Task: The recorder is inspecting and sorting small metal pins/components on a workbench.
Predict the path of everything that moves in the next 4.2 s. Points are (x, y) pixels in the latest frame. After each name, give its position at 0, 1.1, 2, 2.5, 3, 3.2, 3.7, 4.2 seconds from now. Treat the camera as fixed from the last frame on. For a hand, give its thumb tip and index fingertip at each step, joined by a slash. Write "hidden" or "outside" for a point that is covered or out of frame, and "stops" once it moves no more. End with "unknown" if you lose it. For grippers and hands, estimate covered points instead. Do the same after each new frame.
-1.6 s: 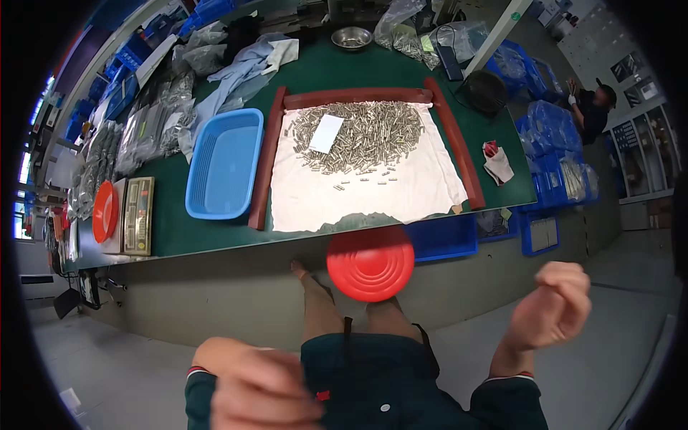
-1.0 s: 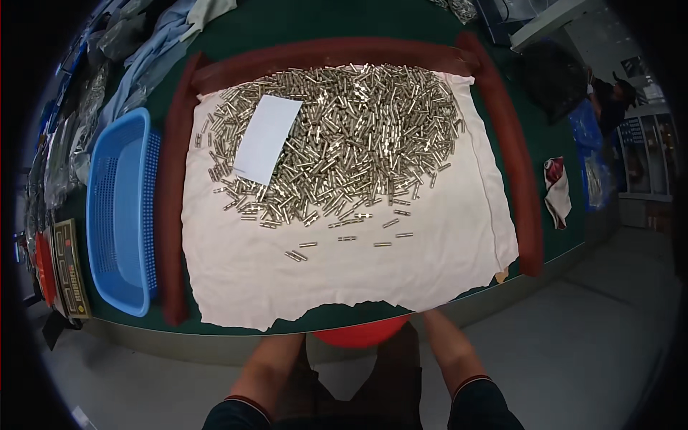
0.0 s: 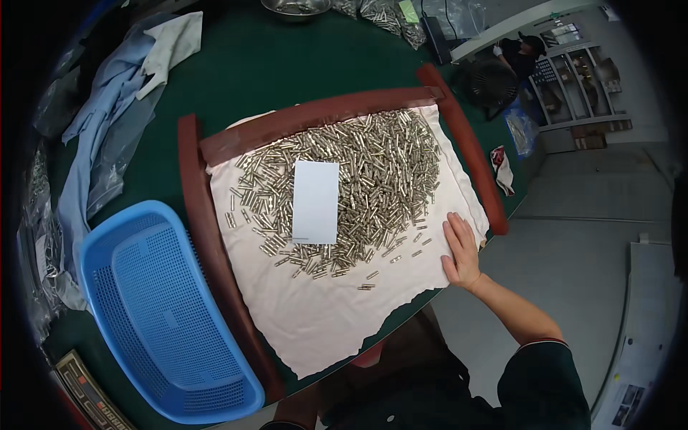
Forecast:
red plastic stool: (368, 356) hidden (372, 317) (372, 317) (372, 317) (372, 317) hidden hidden
left hand: (337, 267)/(333, 250) (350, 309)/(342, 301) (322, 329)/(351, 298) (330, 330)/(351, 303) (354, 349)/(355, 343) (361, 358)/(360, 353) outside outside
right hand: (442, 259)/(443, 224) (433, 262)/(439, 229) (434, 244)/(430, 239) (441, 245)/(431, 240) (444, 257)/(441, 245) (457, 262)/(462, 256) (570, 326)/(575, 322) (572, 299)/(573, 295)

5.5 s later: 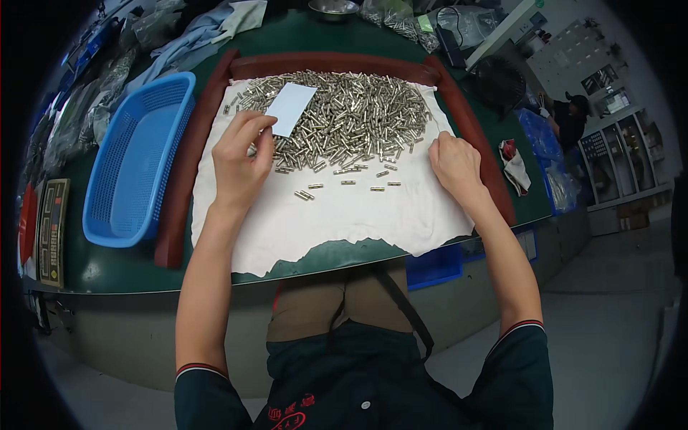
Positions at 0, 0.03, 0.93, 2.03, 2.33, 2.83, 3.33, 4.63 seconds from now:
pale blue paper card: (289, 109) (290, 110) (281, 118) (404, 91) stops
left hand: (263, 132)/(270, 123) (261, 132)/(268, 123) (253, 145)/(257, 126) (283, 157)/(288, 140) (272, 180)/(278, 161) (279, 269)/(248, 211) (234, 295)/(217, 279) (316, 166)/(314, 164)
right hand: (435, 146)/(441, 149) (436, 145)/(442, 147) (298, 124)/(290, 118) (336, 146)/(329, 134) (359, 169)/(340, 144) (428, 203)/(425, 177) (419, 191)/(421, 182) (347, 161)/(348, 157)

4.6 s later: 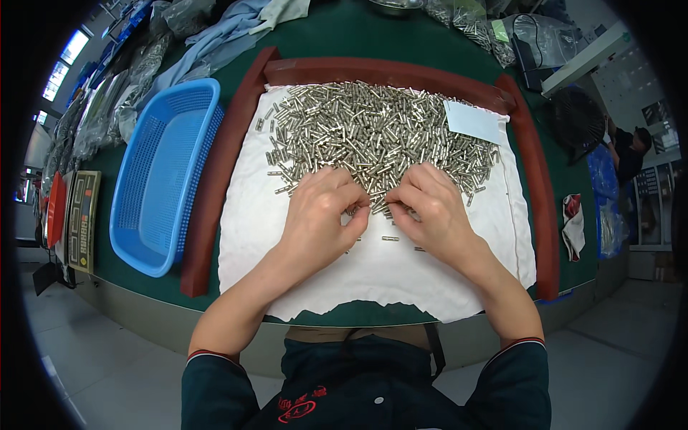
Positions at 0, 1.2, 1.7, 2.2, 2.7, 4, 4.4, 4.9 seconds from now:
left hand: (358, 210)/(357, 208) (374, 200)/(374, 189) (369, 199)/(376, 187) (367, 192)/(371, 185) (373, 198)/(377, 191) (373, 198)/(372, 187) stops
right hand: (396, 205)/(397, 203) (390, 198)/(388, 191) (388, 200)/(386, 191) (389, 201)/(390, 194) (390, 199)/(386, 193) (380, 206)/(383, 191) (382, 204)/(385, 194) (389, 198)/(387, 191)

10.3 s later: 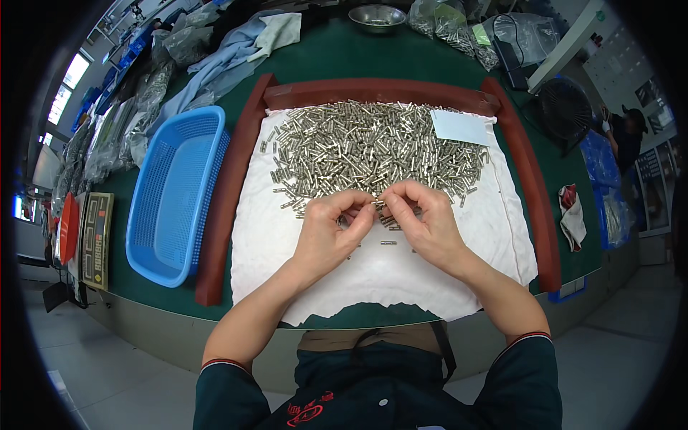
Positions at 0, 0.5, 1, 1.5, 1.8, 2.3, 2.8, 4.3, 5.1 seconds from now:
small metal pin: (378, 202) (378, 207) (180, 219) hidden hidden hidden hidden hidden hidden
small metal pin: (353, 246) (353, 246) (353, 246) (353, 246) (352, 246) (353, 240) (354, 240) (360, 229) (360, 230)
pair of small metal pins: (345, 256) (345, 256) (345, 256) (345, 256) (343, 257) (355, 247) (357, 249) hidden hidden
left hand: (368, 209)/(369, 207) (370, 216)/(368, 210) (179, 227)/(177, 223) (245, 241)/(241, 232) (322, 262)/(325, 251) (338, 257)/(337, 248) (341, 260)/(342, 247) (354, 236)/(351, 231) (350, 237)/(348, 232)
right hand: (384, 199)/(382, 202) (384, 211)/(382, 207) (393, 203)/(387, 195) (356, 263)/(358, 258) (355, 262)/(363, 257) (369, 245)/(368, 244) (366, 254)/(368, 246) (368, 229)/(372, 226) (368, 230)/(370, 226)

